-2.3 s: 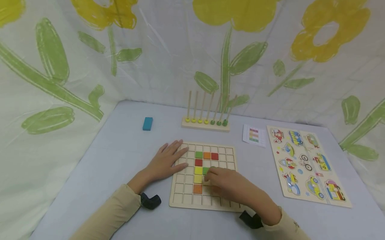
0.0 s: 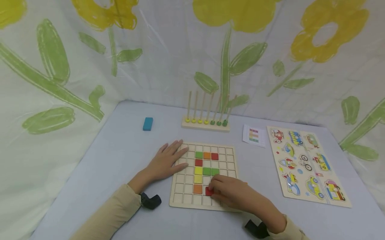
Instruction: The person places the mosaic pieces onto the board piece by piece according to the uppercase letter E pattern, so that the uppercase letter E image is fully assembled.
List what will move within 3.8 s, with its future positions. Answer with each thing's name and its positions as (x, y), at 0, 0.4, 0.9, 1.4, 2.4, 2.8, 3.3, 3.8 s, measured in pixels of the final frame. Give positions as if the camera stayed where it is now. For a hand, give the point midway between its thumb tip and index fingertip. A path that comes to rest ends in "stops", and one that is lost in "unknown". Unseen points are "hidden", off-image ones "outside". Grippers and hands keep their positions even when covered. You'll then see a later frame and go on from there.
orange square mosaic tile: (244, 185) (244, 185) (244, 185) (244, 186) (245, 181) (229, 183) (217, 190) hidden
right hand: (207, 196) (204, 194) (207, 193) (239, 185) (243, 184) (227, 187) (215, 193) unknown

